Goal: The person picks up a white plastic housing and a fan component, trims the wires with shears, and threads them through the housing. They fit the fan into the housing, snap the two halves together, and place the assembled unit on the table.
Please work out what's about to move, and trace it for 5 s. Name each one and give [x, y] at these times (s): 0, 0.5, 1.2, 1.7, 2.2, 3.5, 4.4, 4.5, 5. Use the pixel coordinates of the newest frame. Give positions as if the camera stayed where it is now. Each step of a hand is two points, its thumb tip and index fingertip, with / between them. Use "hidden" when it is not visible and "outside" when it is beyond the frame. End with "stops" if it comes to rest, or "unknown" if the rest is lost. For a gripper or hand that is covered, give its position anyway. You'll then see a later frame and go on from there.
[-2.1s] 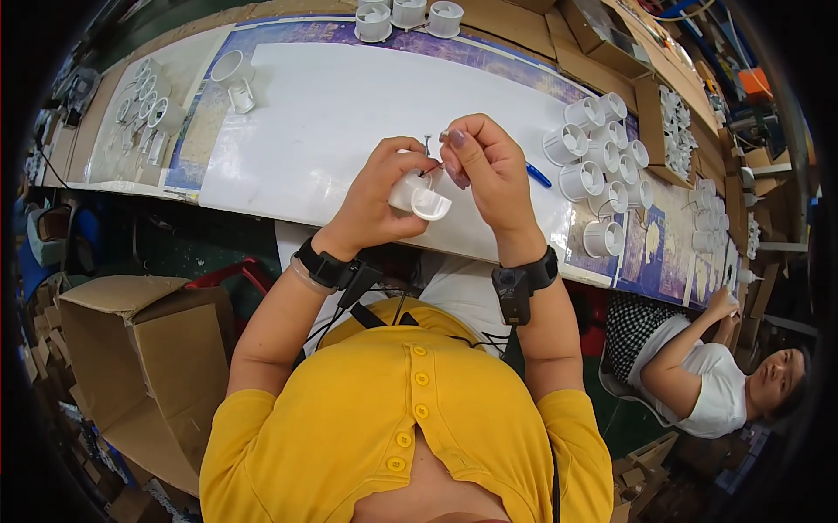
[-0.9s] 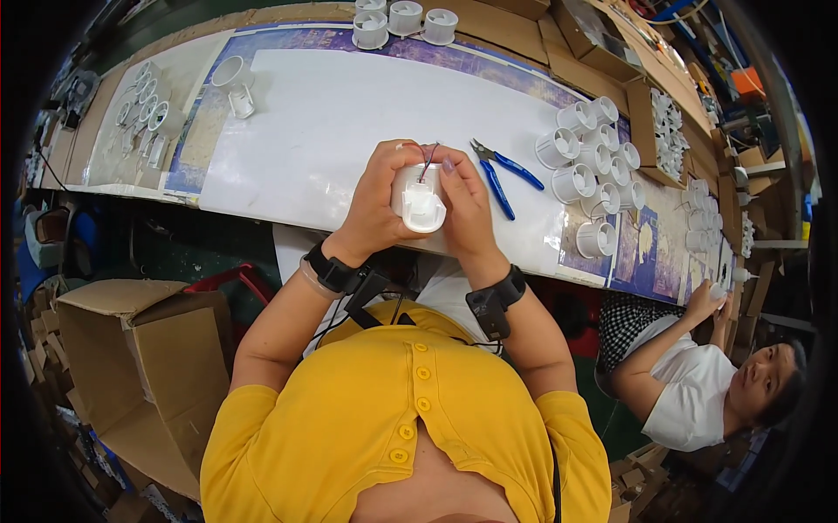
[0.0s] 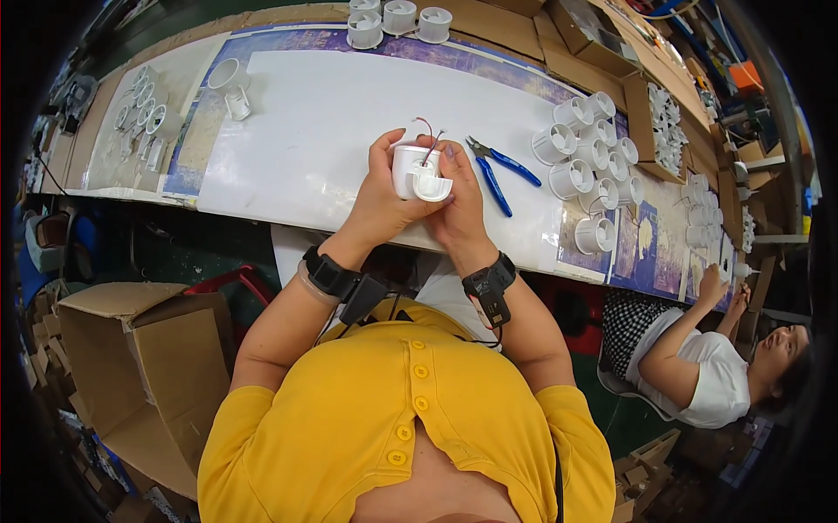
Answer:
white fan housing with wired fan inside: [419, 173] [414, 175] [420, 178] [393, 180] [440, 186] [415, 165] [430, 151] stops
left hand: [446, 199]/[407, 132] [437, 203]/[403, 127] [446, 210]/[411, 123] [409, 181]/[400, 133] [418, 152]/[425, 138] [388, 139]/[420, 137] [457, 187]/[425, 115] [454, 174]/[430, 112] [408, 125]/[429, 115]
right hand: [450, 149]/[432, 147] [439, 140]/[406, 144] [445, 135]/[410, 142] [410, 139]/[399, 146] [436, 148]/[424, 145] [442, 130]/[425, 123] [454, 120]/[433, 105] [463, 120]/[442, 107] [465, 126]/[450, 117]

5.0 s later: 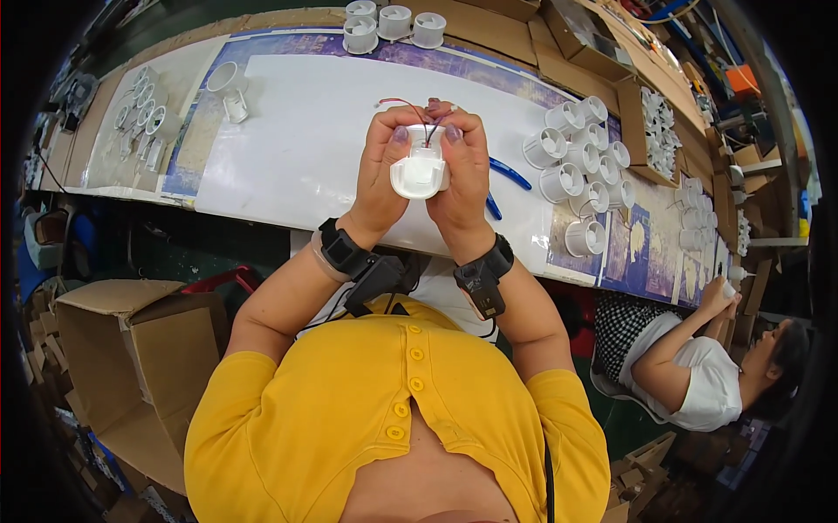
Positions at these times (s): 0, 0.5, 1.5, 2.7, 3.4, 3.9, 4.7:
white fan housing with wired fan inside: [420, 161] [437, 154] [441, 148] [450, 149] [435, 157] [177, 127] [177, 136]
left hand: [398, 131]/[419, 121] [393, 126]/[415, 118] [438, 175]/[422, 119] [444, 176]/[432, 117] [415, 183]/[415, 140] [190, 155]/[180, 135] [252, 98]/[210, 90]
right hand: [453, 132]/[439, 123] [471, 115]/[442, 116] [499, 118]/[453, 109] [502, 112]/[460, 114] [480, 112]/[442, 118] [476, 163]/[459, 163] [439, 193]/[429, 199]

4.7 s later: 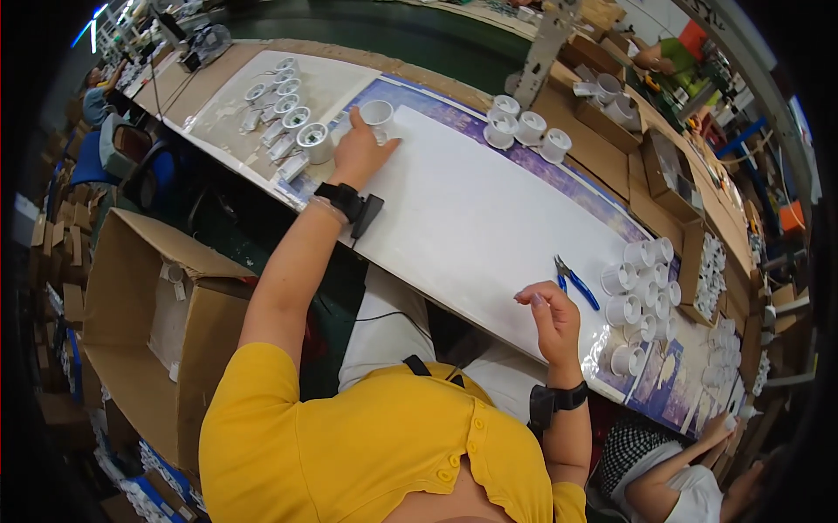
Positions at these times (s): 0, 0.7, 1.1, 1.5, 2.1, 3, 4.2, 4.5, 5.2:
empty white plastic fan housing: [377, 119] [505, 239] [514, 245] [487, 216] [494, 222] [481, 229] [470, 225] stops
blue-handled shears: [571, 280] [571, 280] [571, 280] [571, 280] [579, 267] [514, 249] [497, 240] [497, 240] [556, 230]
left hand: [391, 143]/[354, 115] [493, 270]/[501, 225] [504, 273]/[512, 231] [455, 218]/[467, 172] [470, 224]/[496, 209] [460, 197]/[500, 207] [448, 201]/[487, 203] [443, 202]/[483, 205] [441, 205]/[480, 208]
right hand: [537, 296]/[527, 297] [521, 252]/[527, 210] [516, 291]/[529, 261] [585, 294]/[598, 269] [566, 292]/[577, 266] [526, 268]/[540, 250] [518, 269]/[515, 257] [520, 270]/[516, 258] [530, 275]/[520, 259]

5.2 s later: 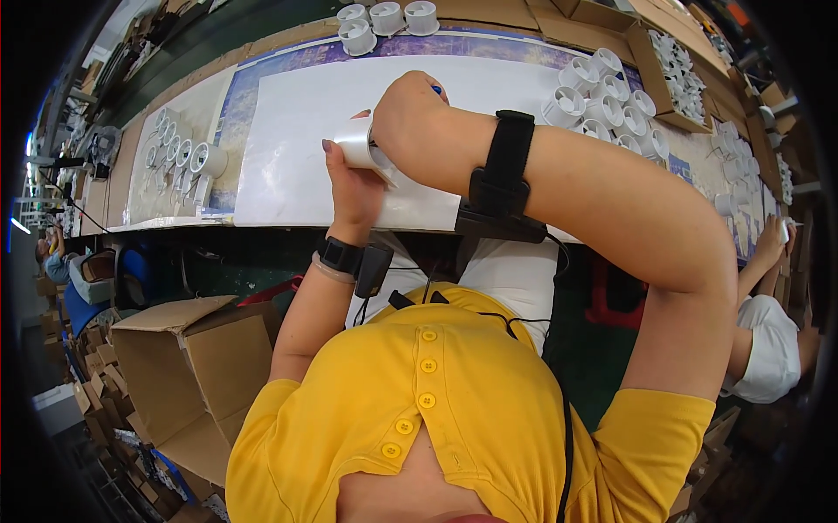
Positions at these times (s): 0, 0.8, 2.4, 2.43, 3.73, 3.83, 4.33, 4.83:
empty white plastic fan housing: [360, 143] hidden [353, 143] [353, 143] [351, 142] [349, 144] [361, 149] [375, 130]
blue-handled shears: [435, 90] [433, 89] [422, 90] [422, 90] [368, 127] [381, 128] [451, 128] [498, 141]
right hand: [440, 152]/[423, 142] [430, 148]/[417, 137] [429, 153]/[410, 139] [427, 153]/[409, 138] [412, 141]/[410, 128] [423, 137]/[424, 123] [478, 147]/[473, 119] [503, 153]/[515, 127]

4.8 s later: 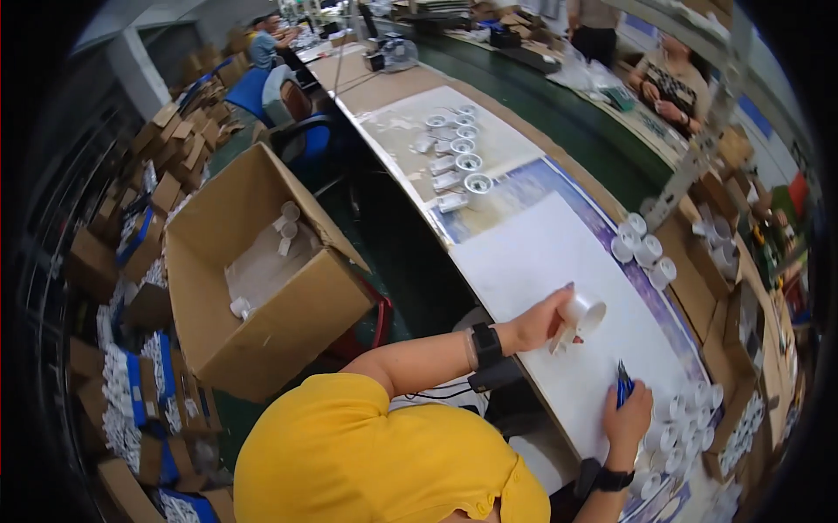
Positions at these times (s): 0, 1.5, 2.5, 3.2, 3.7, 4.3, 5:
blue-handled shears: [623, 384] [646, 386] stops
white round fan component with wires: [673, 397] [673, 397] [669, 393] [675, 356] [660, 346] [645, 344] [619, 364]
left hand: [559, 278]/[588, 293] [580, 275]/[604, 300] [590, 305]/[590, 308] [577, 276]/[599, 300] [577, 280]/[600, 292] [585, 286]/[604, 294] [583, 327]/[592, 298]
right hand: [615, 392]/[635, 383] [580, 355]/[602, 328] [670, 388]/[687, 371] [676, 369]/[686, 348] [652, 354]/[670, 344] [630, 347]/[655, 340] [594, 371]/[630, 343]

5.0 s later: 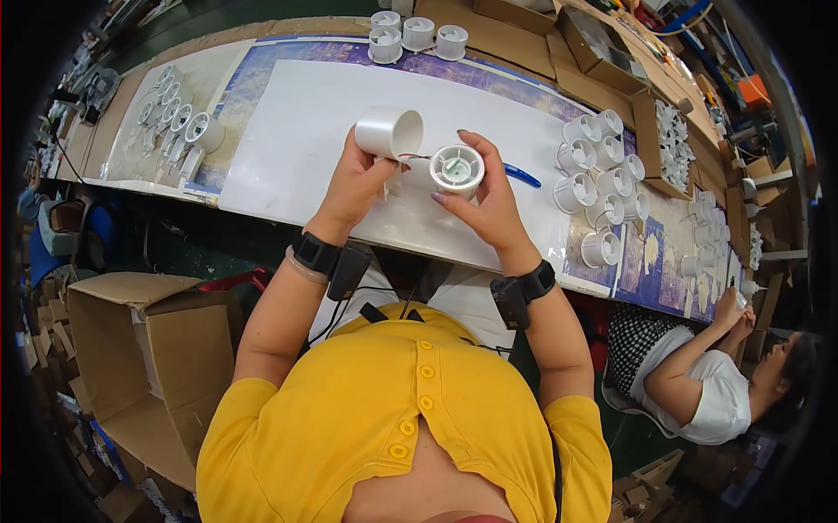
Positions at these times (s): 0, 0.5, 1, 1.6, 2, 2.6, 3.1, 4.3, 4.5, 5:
empty white plastic fan housing: [389, 133] [386, 132] [393, 140] [400, 140] [407, 139] [405, 141] [407, 140] [416, 139] [422, 151] [425, 148]
white round fan component with wires: [457, 170] [437, 182] [440, 187] [437, 202] stops
left hand: [395, 158]/[387, 123] [395, 157]/[379, 121] [398, 159]/[394, 133] [398, 162]/[392, 127] [401, 163]/[401, 126] [397, 166]/[399, 128] [395, 168]/[401, 130] [405, 165]/[405, 123] [410, 173]/[412, 132] [412, 177]/[413, 125]
right hand: [442, 193]/[462, 136] [434, 194]/[439, 157] [418, 198]/[437, 155] [425, 158]/[428, 148] [420, 161]/[419, 155] [415, 163]/[412, 155] [415, 164]/[414, 157] [426, 170]/[427, 157] [429, 182]/[430, 169] [432, 181]/[430, 172]

